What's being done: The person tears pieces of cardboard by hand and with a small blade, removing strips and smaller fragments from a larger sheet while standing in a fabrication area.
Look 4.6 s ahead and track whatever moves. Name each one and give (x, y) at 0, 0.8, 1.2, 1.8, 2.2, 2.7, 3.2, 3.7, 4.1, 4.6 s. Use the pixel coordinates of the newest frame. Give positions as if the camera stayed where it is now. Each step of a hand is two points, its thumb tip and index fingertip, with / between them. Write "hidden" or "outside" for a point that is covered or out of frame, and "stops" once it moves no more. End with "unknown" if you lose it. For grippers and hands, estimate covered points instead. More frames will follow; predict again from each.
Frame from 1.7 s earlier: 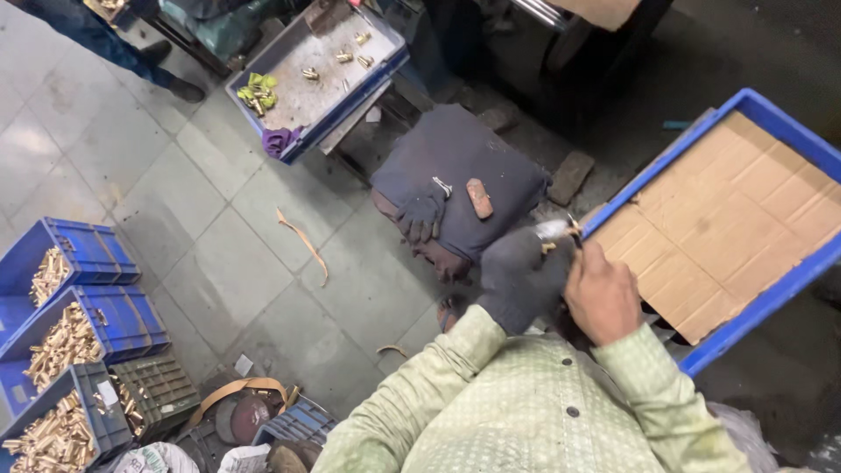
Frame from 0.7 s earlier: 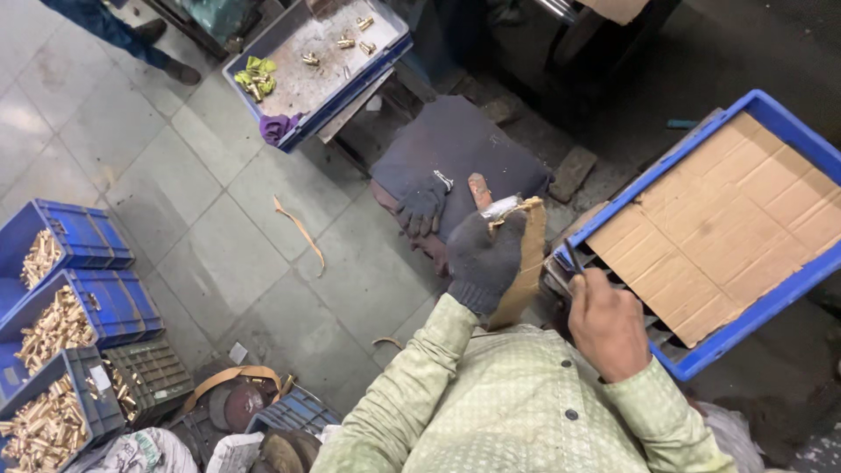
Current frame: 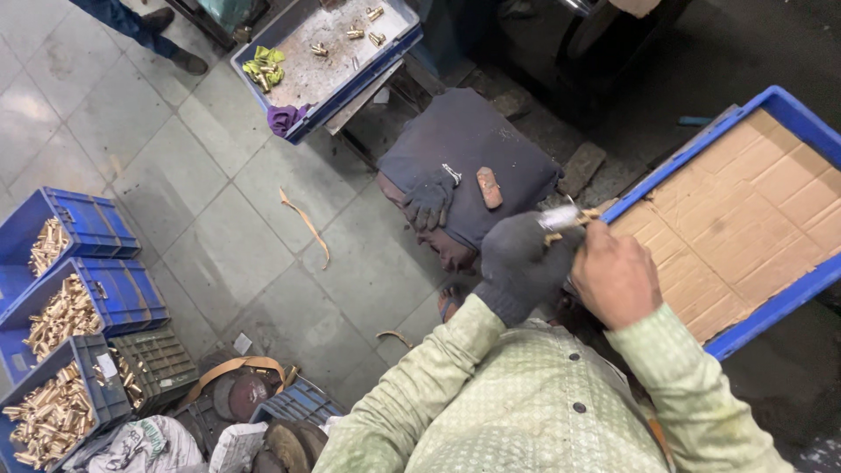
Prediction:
long brown cardboard strip: (583, 221) (564, 223) (566, 256) (565, 259) (584, 222) (580, 234) (566, 261) (576, 225) (561, 258) (560, 253)
small dark metal blade: hidden hidden (588, 236) (582, 236) (579, 246) (576, 258) (574, 268) (569, 271) (567, 273) hidden
left hand: (577, 232)/(571, 215) (551, 219)/(543, 207) (556, 209)/(549, 197) (562, 208)/(553, 196) (569, 221)/(570, 207) (574, 234)/(567, 220) (561, 217)/(547, 206) (572, 228)/(560, 219) (557, 220)/(553, 211) (555, 208)/(547, 201)
right hand: (578, 240)/(589, 245) (569, 286)/(579, 291) (591, 260)/(593, 269) (584, 258)/(591, 267) (576, 242)/(584, 240) (570, 271)/(581, 273) (571, 286)/(583, 291) (579, 260)/(583, 253) (567, 289)/(575, 289) (566, 280)/(577, 282)

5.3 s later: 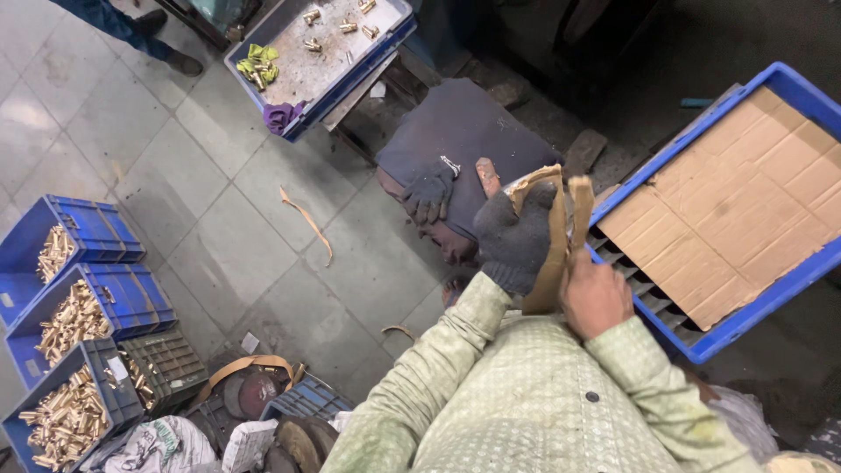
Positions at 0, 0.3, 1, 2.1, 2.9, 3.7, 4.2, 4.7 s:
long brown cardboard strip: (552, 242) (522, 226) (531, 233) (509, 194) (548, 174) (552, 202) (565, 201) (547, 207)
small dark metal blade: hidden hidden (594, 215) (572, 208) (572, 204) (563, 234) (562, 238) (561, 242)
narrow cardboard offcut: (580, 213) (568, 239) (592, 171) hidden hidden hidden hidden hidden
left hand: (549, 183)/(543, 175) (507, 158)/(502, 151) (527, 196)/(527, 186) (512, 189)/(509, 177) (555, 198)/(541, 191) (549, 216)/(539, 208) (558, 225)/(545, 225) (551, 217)/(539, 209)
right hand: (567, 266)/(577, 266) (573, 280)/(581, 280) (560, 216)/(569, 225) (548, 218)/(548, 218) (578, 224)/(580, 221) (559, 238)/(568, 236) (561, 241)/(568, 235) (558, 239)/(571, 245)

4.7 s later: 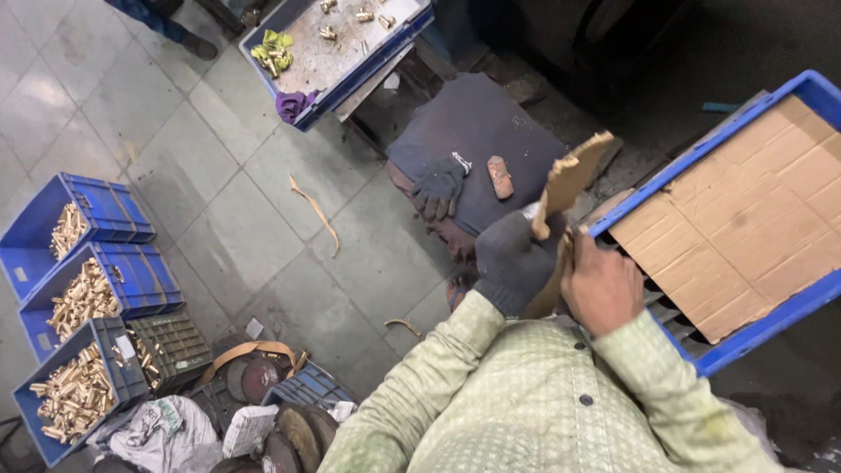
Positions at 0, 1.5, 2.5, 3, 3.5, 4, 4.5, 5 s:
long brown cardboard strip: (559, 210) (576, 212) (608, 191) (612, 197) (609, 205) (539, 172) (570, 192) (570, 209)
small dark metal blade: (570, 244) (624, 258) (611, 228) (599, 234) (593, 253) (606, 250) (624, 247) (685, 242)
small ragged cardboard scrap: hidden hidden hidden hidden hidden (568, 206) (602, 231) (618, 252)
left hand: (562, 220)/(549, 212) (574, 196)/(571, 207) (569, 219)/(568, 203) (581, 227)/(567, 227) (567, 240)/(561, 232) (521, 184)/(521, 176) (556, 198)/(552, 195) (555, 198)/(554, 217)
right hand: (567, 242)/(580, 248) (596, 239)/(611, 240) (609, 242)/(608, 252) (598, 246)/(604, 251) (584, 274)/(592, 282) (572, 302)/(576, 308) (594, 241)/(592, 239) (645, 256)/(632, 258)

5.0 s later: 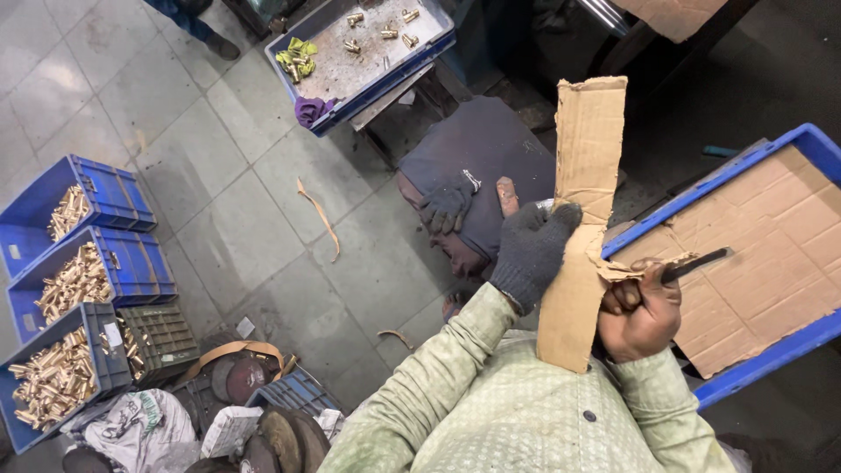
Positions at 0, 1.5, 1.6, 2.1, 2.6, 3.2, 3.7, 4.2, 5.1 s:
long brown cardboard strip: (583, 223) (585, 163) (617, 164) (659, 220) (636, 216) (550, 131) (545, 193) (582, 230) (681, 315)
small dark metal blade: (694, 264) (624, 237) (616, 237) (602, 257) (601, 273) hidden hidden hidden (757, 382)
left hand: (570, 212)/(567, 231) (576, 208)/(569, 199) (590, 218)/(588, 200) (595, 240)/(592, 215) (593, 243)/(589, 227) (544, 167)/(536, 157) (549, 196)/(551, 190) (557, 193)/(571, 190) (645, 262)/(641, 270)
right hand: (654, 275)/(641, 276) (630, 267)/(616, 269) (624, 265)/(615, 270) (597, 265)/(596, 255) (600, 288)/(613, 295) (603, 296)/(607, 305) (610, 292)/(610, 283) (641, 291)/(656, 284) (734, 385)/(730, 383)

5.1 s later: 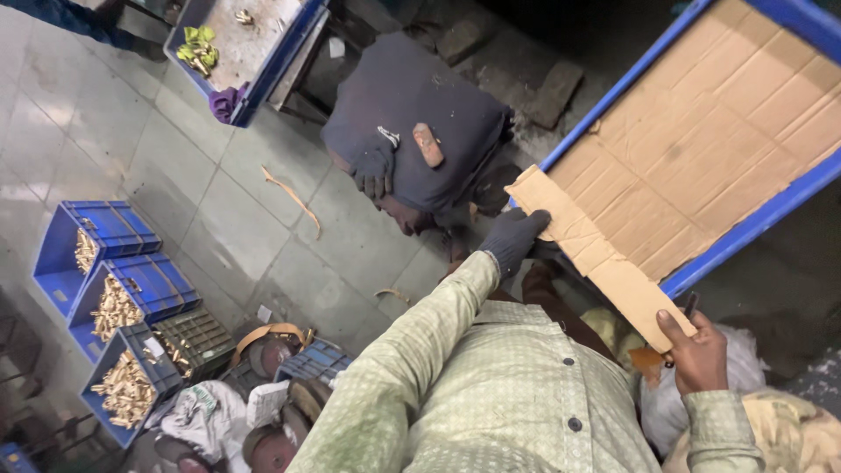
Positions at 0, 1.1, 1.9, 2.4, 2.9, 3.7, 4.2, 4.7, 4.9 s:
long brown cardboard strip: (598, 258) (597, 227) (660, 247) (627, 234) (686, 228) (621, 222) (668, 217) (669, 194) (689, 173)
small dark metal blade: (687, 307) (647, 230) (722, 262) (704, 227) hidden hidden hidden (693, 236) (702, 229)
left hand: (545, 216)/(548, 222) (548, 223)/(547, 186) (491, 219)/(481, 190) (578, 254)/(576, 190) (463, 192)/(459, 187) (465, 209)/(473, 189) (571, 276)/(569, 251) (600, 265)/(599, 224) (612, 265)/(615, 226)
right hand: (663, 316)/(663, 312) (608, 222)/(623, 214) (638, 239)/(668, 205) (617, 220)/(641, 189) (623, 228)/(640, 191) (615, 222)/(623, 188) (676, 201)/(696, 179) (652, 244)/(647, 222) (658, 238)/(641, 215)

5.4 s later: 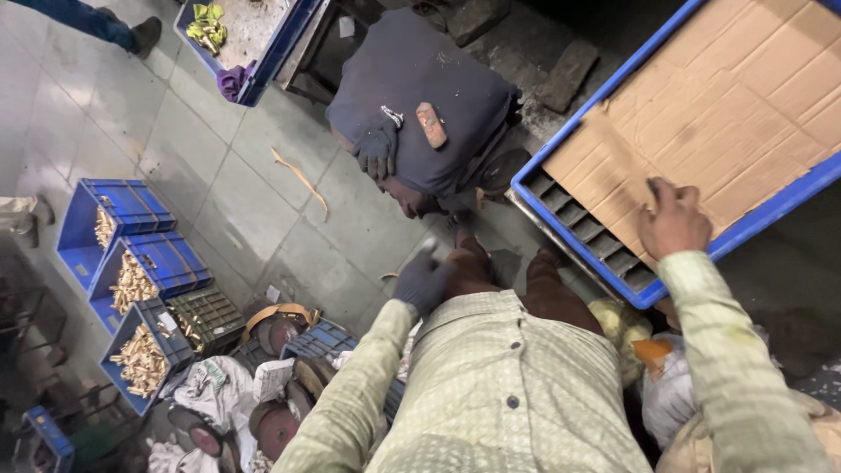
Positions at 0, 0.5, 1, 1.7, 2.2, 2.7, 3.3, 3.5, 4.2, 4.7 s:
long brown cardboard strip: (631, 164) (599, 223) (594, 227) (589, 230) (670, 207) (621, 228) (609, 228) (599, 233) stops
small dark metal blade: (653, 191) (608, 213) (600, 217) (598, 223) hidden hidden (628, 236) (611, 247) (604, 245) (598, 230)
left hand: (453, 266)/(432, 243) (383, 331)/(366, 318) (388, 322)/(367, 303) (390, 321)/(371, 303) (397, 318)/(377, 300) (398, 319)/(380, 302) (398, 321)/(379, 303) (401, 320)/(380, 303) (406, 315)/(387, 297) (405, 316)/(387, 297)
right hand: (644, 209)/(654, 181) (581, 234)/(618, 212) (596, 238)/(603, 216) (594, 235)/(602, 223) (656, 223)/(667, 229) (598, 230)/(612, 225) (621, 258)/(645, 235) (603, 265)/(630, 246) (600, 259)/(614, 243) (592, 244)/(605, 228)

